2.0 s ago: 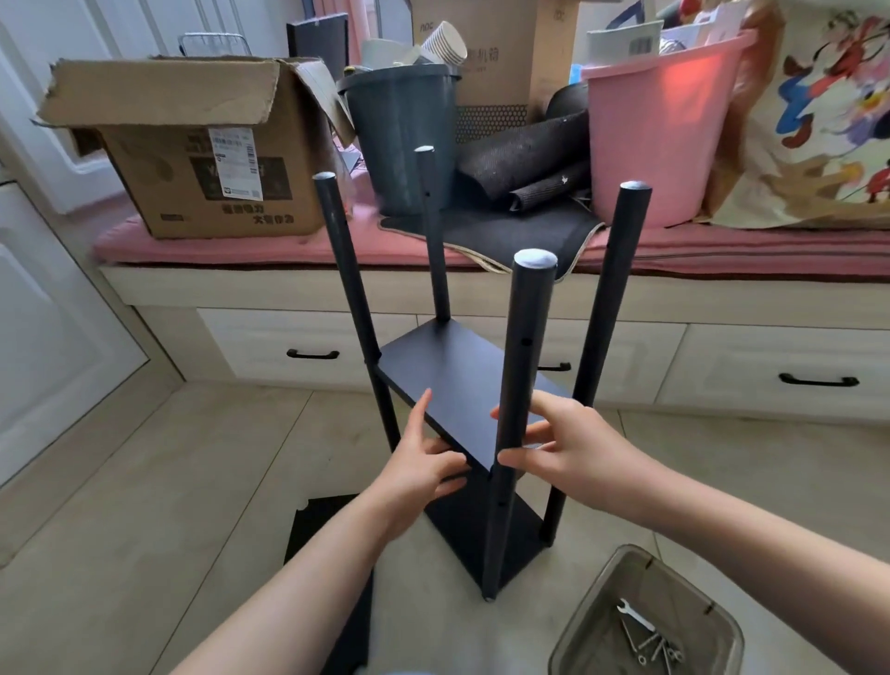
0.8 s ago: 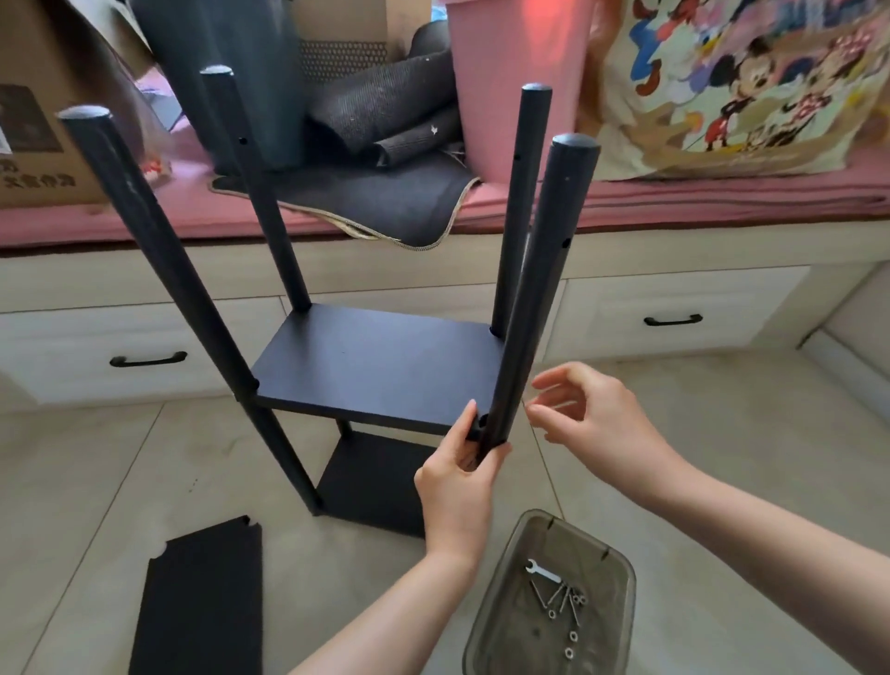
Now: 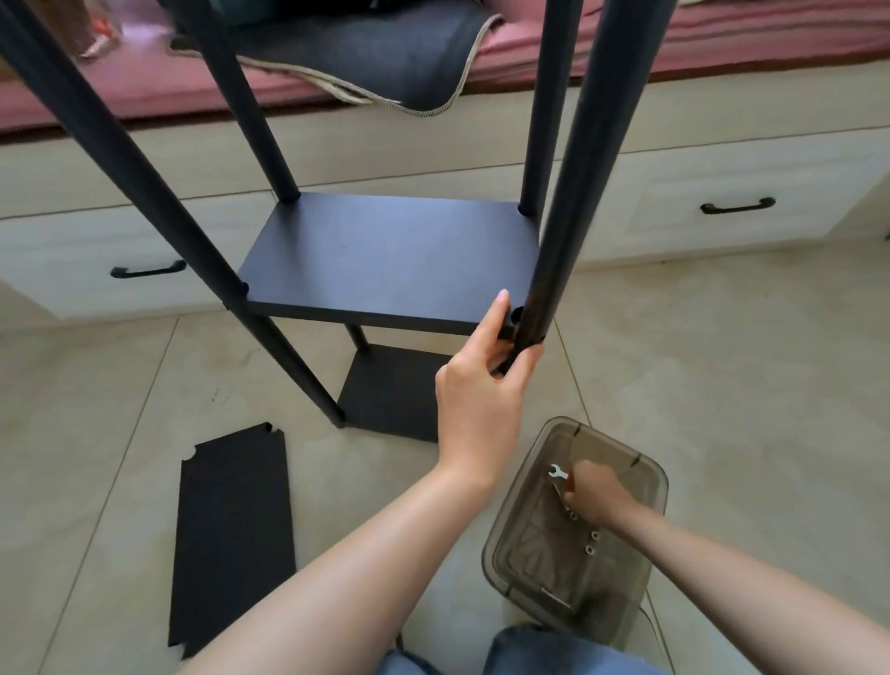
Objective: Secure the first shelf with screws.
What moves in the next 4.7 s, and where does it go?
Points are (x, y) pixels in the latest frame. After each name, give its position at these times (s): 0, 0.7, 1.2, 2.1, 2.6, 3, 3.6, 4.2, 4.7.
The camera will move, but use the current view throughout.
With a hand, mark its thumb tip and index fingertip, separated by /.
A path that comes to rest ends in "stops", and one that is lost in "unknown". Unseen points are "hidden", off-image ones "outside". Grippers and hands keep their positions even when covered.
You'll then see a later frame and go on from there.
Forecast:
silver screw: hidden (546, 476) (565, 351) (555, 355) (545, 355) (535, 361) (541, 362) (554, 355) (555, 359)
left hand: (536, 351)/(499, 293) (527, 348)/(497, 291) (519, 330)/(503, 281) (501, 317)/(508, 290) (501, 317)/(507, 290) (502, 325)/(508, 299) (523, 309)/(507, 285) (520, 328)/(499, 275) (538, 353)/(539, 318)
right hand: (569, 489)/(576, 490) (548, 484)/(554, 486) (577, 363)/(579, 372) (562, 356)/(562, 368) (545, 356)/(560, 357) (539, 358)/(566, 368) (543, 366)/(569, 373) (547, 369)/(556, 354) (560, 372)/(552, 363)

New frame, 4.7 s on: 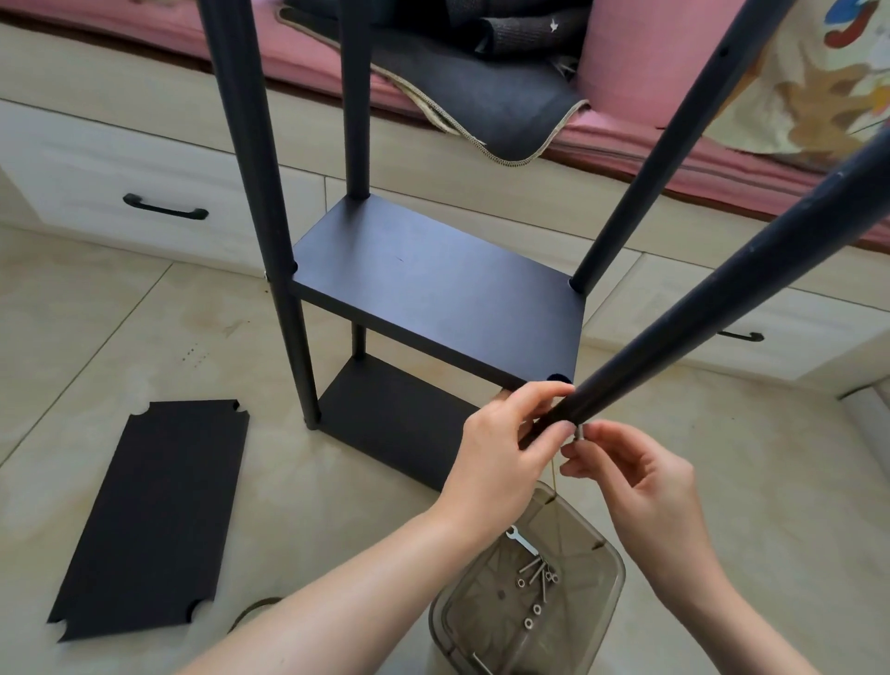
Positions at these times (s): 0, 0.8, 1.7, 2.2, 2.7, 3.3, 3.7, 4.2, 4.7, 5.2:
silver screw: (577, 433) (574, 422) (573, 417) (580, 422) (581, 425) (575, 419) (575, 422) (575, 420) (571, 418) (569, 414)
left hand: (564, 422)/(573, 389) (562, 412)/(570, 392) (558, 409)/(566, 386) (563, 403)/(570, 388) (566, 415)/(574, 400) (561, 414)/(569, 391) (556, 414)/(570, 364) (504, 362)/(512, 369) (526, 370)/(536, 378) (534, 372)/(537, 382)
right hand: (578, 446)/(574, 435) (568, 430)/(572, 434) (570, 422)/(565, 437) (577, 433)/(573, 457) (572, 431)/(578, 466) (566, 423)/(567, 458) (556, 426)/(587, 402) (561, 441)/(577, 387) (563, 433)/(574, 388) (563, 432)/(561, 387)

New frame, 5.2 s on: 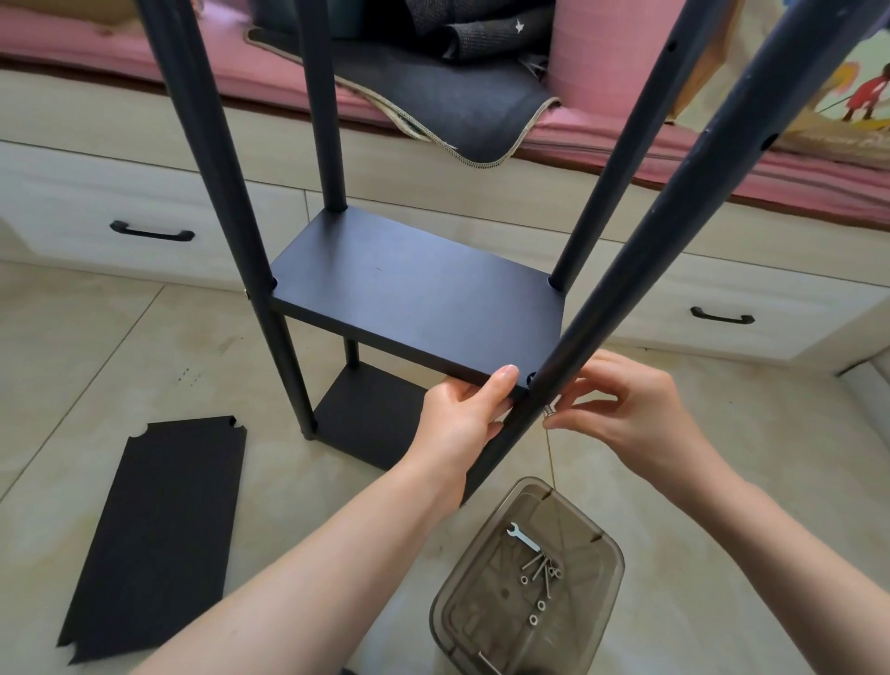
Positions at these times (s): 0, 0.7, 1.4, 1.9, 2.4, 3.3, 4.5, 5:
left hand: (513, 369)/(517, 379) (503, 358)/(509, 368) (509, 370)/(517, 380) (509, 362)/(522, 374) (510, 368)/(517, 381) (506, 367)/(508, 383) (503, 364)/(522, 398) (499, 357)/(512, 391)
right hand: (543, 427)/(538, 383) (553, 413)/(549, 442) (550, 416)/(552, 394) (549, 415)/(544, 386) (555, 416)/(553, 395) (545, 410)/(551, 369) (535, 416)/(537, 384) (528, 412)/(532, 377)

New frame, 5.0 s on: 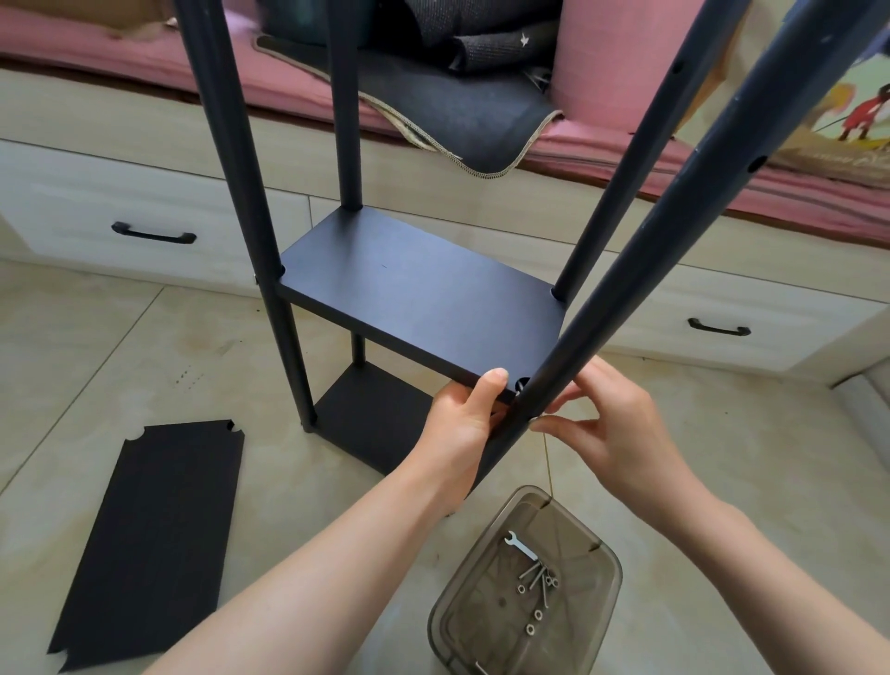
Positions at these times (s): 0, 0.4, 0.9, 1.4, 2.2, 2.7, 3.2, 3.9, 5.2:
black metal shelf rack: (423, 299) (424, 296) (426, 299) (418, 294) (388, 314) (374, 315) (372, 291) (398, 308) (394, 306)
left hand: (502, 367)/(515, 400) (509, 366)/(524, 395) (506, 368)/(519, 391) (505, 372)/(448, 367) (447, 466)/(436, 407) (375, 467)/(379, 418) (321, 431)/(334, 388) (365, 426)/(374, 387) (368, 421)/(364, 373)
right hand: (531, 422)/(535, 387) (543, 413)/(548, 440) (541, 401)/(539, 438) (516, 401)/(536, 429) (418, 444)/(452, 404) (382, 463)/(419, 444) (336, 384)/(366, 389) (515, 523)/(512, 517) (496, 553)/(502, 556)

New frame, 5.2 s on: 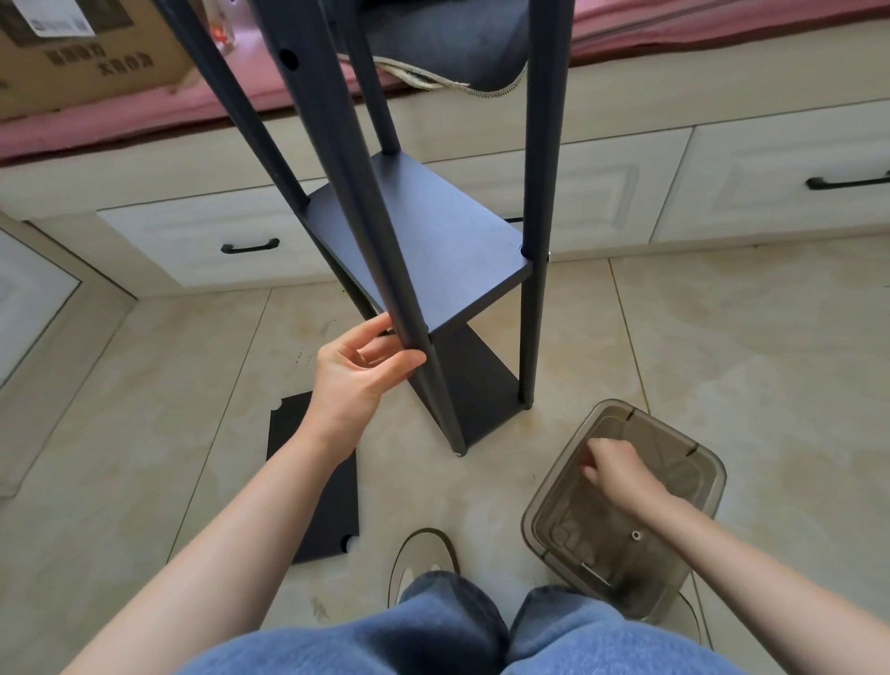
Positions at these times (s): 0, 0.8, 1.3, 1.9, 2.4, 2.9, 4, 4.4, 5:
black metal shelf rack: (417, 248) (354, 205) (298, 198) (272, 234) (253, 290) (274, 356) (284, 361) stops
small silver nut: hidden (430, 297) (329, 264) hidden hidden (251, 378) hidden hidden hidden
left hand: (416, 353)/(407, 314) (334, 284)/(342, 261) (235, 228)/(274, 240) (184, 272)/(235, 275) (163, 344)/(222, 334) (194, 390)/(228, 393) (214, 388)/(244, 389) stops
right hand: (585, 466)/(592, 469) (437, 298)/(430, 292) (333, 265)/(322, 264) (276, 267)/(261, 257) (254, 314)/(241, 314) (251, 375)/(248, 371) (248, 392)/(242, 393) stops

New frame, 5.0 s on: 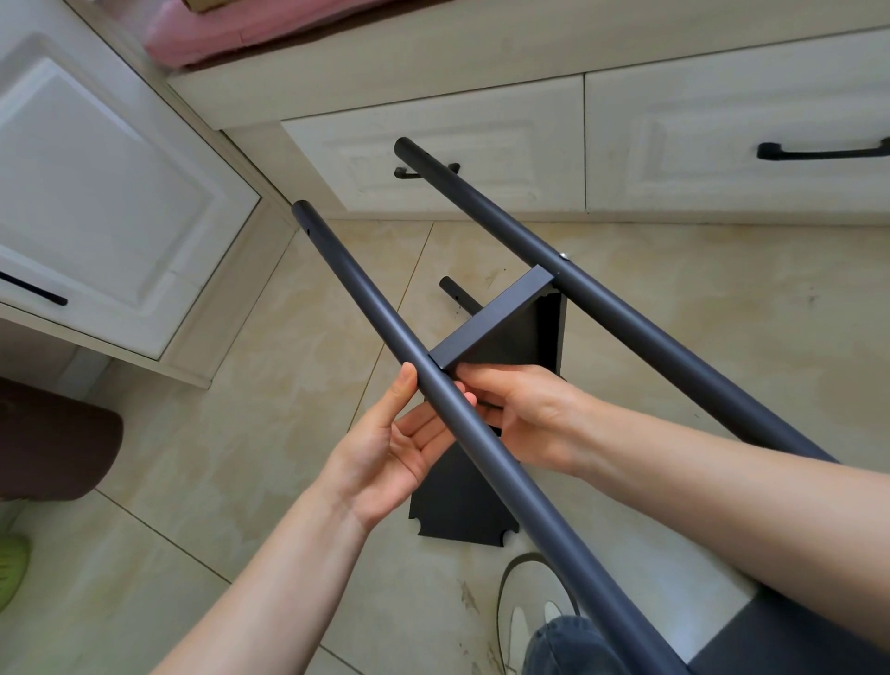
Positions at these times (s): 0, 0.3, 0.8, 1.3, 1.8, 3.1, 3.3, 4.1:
left hand: (421, 372)/(449, 376) (423, 372)/(451, 374) (425, 369)/(452, 379) (427, 372)/(453, 378) (433, 390)/(457, 375) (435, 376)/(453, 376) (434, 375)/(453, 377) (436, 388)/(455, 374)

